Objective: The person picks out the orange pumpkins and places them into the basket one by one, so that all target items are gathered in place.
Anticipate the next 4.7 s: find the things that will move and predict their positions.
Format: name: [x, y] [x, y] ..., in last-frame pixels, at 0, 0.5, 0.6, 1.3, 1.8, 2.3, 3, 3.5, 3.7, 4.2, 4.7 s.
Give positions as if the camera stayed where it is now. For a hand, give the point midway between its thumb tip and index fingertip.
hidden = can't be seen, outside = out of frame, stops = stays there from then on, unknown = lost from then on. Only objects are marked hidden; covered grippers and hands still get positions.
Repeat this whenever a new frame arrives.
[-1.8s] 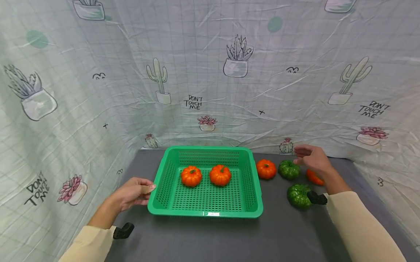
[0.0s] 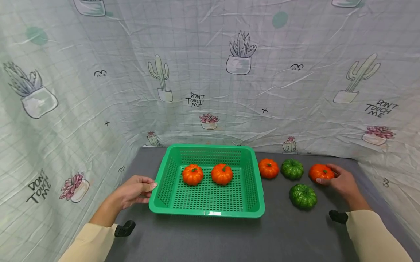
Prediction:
small orange pumpkin: [321, 174] [321, 172] [320, 172] [318, 168] [311, 165] [304, 165] [293, 167] [286, 169] [283, 170] [277, 172] [269, 173]
right hand: [322, 173] [321, 171] [321, 170] [317, 166] [310, 164] [304, 165] [292, 166] [285, 169] [282, 170] [276, 172] [269, 173]

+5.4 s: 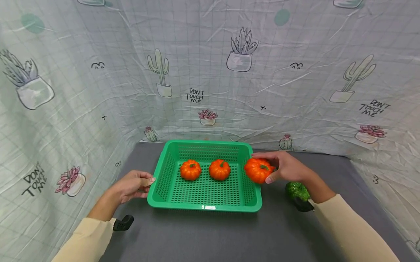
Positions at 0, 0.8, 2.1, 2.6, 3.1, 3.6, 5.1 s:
small orange pumpkin: [259, 170] [247, 172] [223, 176] [212, 177] [204, 180] [199, 180] [190, 191]
right hand: [257, 170] [246, 172] [221, 175] [211, 177] [201, 179] [197, 180] [188, 189]

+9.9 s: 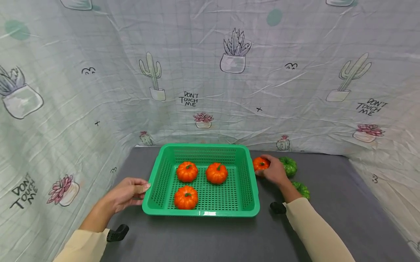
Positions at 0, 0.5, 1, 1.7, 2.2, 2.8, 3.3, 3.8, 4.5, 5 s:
small orange pumpkin: [261, 165] [263, 165] [264, 166] [268, 168] [265, 169] [254, 171] [245, 175] [237, 176] [229, 180] [224, 184]
right hand: [258, 164] [260, 162] [262, 164] [264, 166] [261, 167] [250, 169] [242, 173] [233, 174] [226, 180] [222, 184]

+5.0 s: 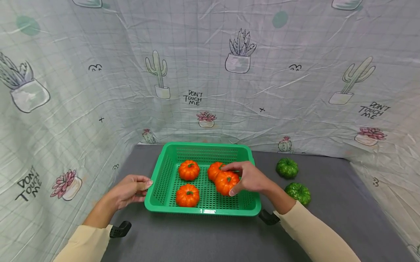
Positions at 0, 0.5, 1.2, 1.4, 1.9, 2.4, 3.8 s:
small orange pumpkin: [227, 183] [226, 188] [224, 190] [223, 191] [222, 193] [220, 196] [220, 198]
right hand: [224, 183] [223, 188] [221, 192] [221, 192] [219, 194] [218, 196] [217, 198]

